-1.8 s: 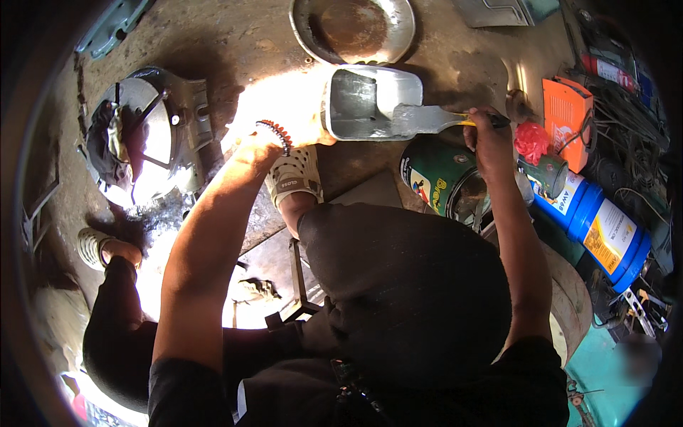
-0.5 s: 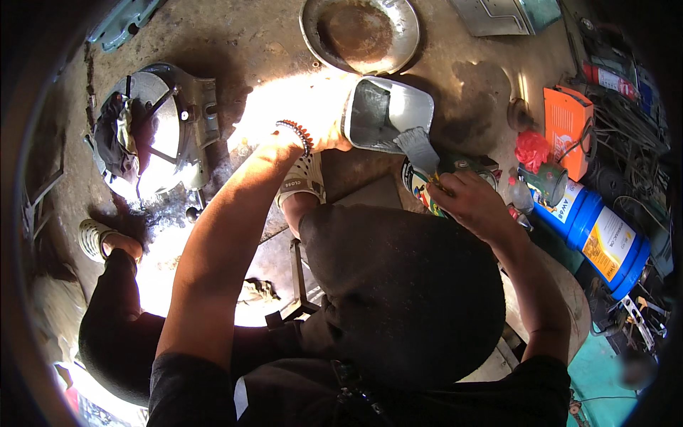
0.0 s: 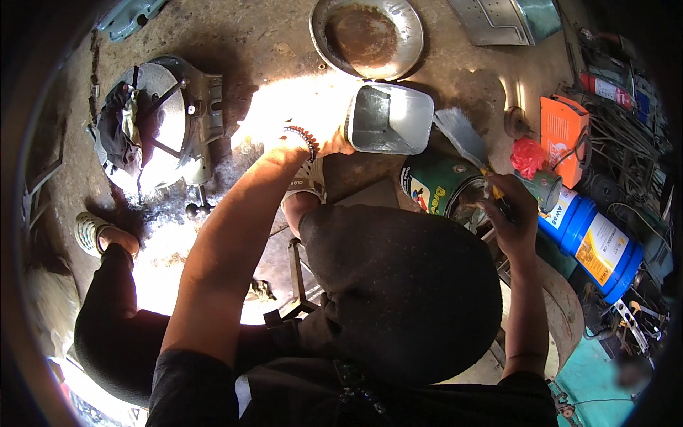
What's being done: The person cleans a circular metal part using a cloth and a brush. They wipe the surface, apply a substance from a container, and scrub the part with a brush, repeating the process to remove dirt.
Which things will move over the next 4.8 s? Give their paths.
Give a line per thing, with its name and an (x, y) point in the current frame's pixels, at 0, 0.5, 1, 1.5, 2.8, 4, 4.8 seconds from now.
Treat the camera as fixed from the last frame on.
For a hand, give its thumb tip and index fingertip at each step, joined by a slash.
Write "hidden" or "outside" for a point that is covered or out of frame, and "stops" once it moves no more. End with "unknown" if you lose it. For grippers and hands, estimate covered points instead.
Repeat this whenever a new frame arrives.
paintbrush with yellow and black handle: (477, 160) (439, 173) (483, 153) (467, 137) hidden (69, 147) (60, 130)
left hand: (334, 115)/(325, 120) (323, 137)/(312, 135) (329, 135)/(316, 130) (331, 132)/(318, 127) outside/(196, 403) unknown
right hand: (485, 197)/(487, 178) (454, 202)/(447, 180) (505, 162)/(505, 158) (490, 131)/(489, 142) unknown

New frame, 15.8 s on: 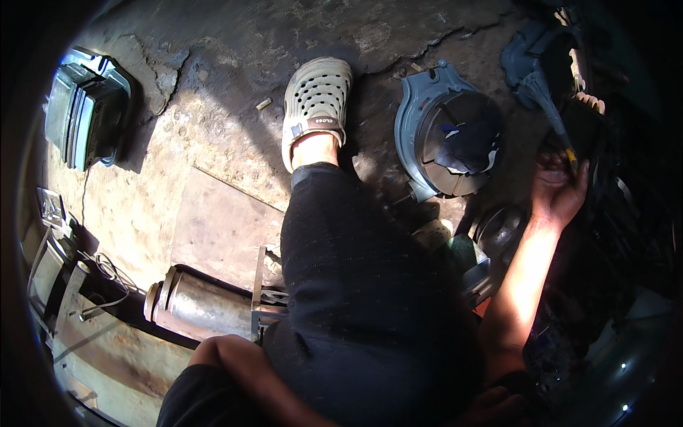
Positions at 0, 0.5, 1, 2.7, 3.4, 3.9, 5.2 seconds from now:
paintbrush with yellow and black handle: (560, 130) (559, 180) (603, 283) hidden (522, 216) (528, 196) (530, 161)
dark cloth rag: (467, 146) (467, 146) (467, 146) (467, 146) (481, 122) (473, 115) (469, 115)
right hand: (586, 165)/(571, 154) (578, 216)/(565, 206) (606, 313)/(600, 305) unknown

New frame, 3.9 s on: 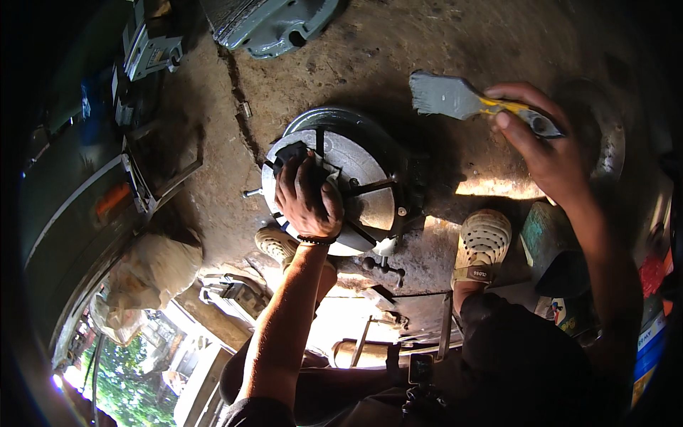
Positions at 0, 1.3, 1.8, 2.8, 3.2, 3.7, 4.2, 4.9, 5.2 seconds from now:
paintbrush with yellow and black handle: (482, 105) (405, 56) (331, 64) (309, 90) (329, 90) (375, 90) (396, 80) (413, 122) (440, 124)
dark cloth rag: (299, 165) (297, 172) (298, 172) (309, 176) (309, 174) (303, 171) (300, 172) (296, 171) (296, 167)
left hand: (329, 182)/(310, 155) (332, 190)/(308, 164) (332, 188)/(313, 167) (339, 192)/(320, 169) (337, 190)/(318, 167) (333, 189)/(315, 166) (329, 190)/(312, 170) (331, 190)/(313, 168) (330, 186)/(311, 164)
right hand: (493, 115)/(486, 95) (411, 63)/(399, 50) (335, 71)/(329, 63) (314, 93)/(311, 87) (334, 91)/(334, 82) (378, 93)/(379, 87) (394, 82)/(392, 77) (407, 129)/(404, 119) (438, 125)/(445, 126)

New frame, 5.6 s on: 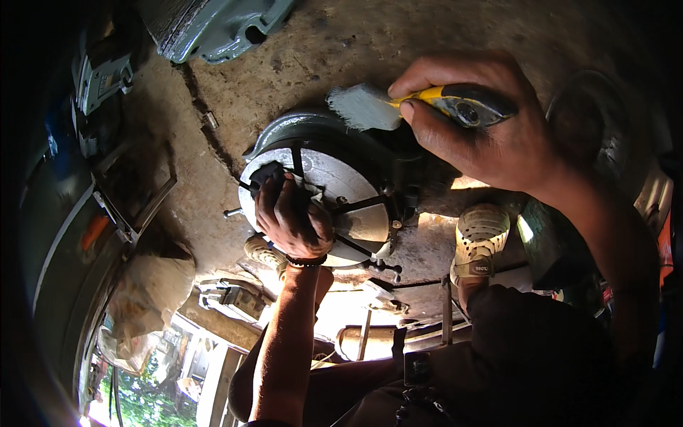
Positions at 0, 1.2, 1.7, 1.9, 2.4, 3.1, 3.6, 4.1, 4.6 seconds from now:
paintbrush with yellow and black handle: (411, 104) (418, 159) (461, 178) (420, 140) (455, 193) (448, 202) (445, 186) (476, 201) (500, 144)
right hand: (408, 115)/(400, 101) (423, 177)/(416, 157) (461, 193)/(460, 175) (418, 159)/(412, 135) (454, 209)/(454, 192) (449, 218)/(449, 198) (452, 209)/(454, 190) (481, 215)/(481, 199) (503, 158)/(507, 144)

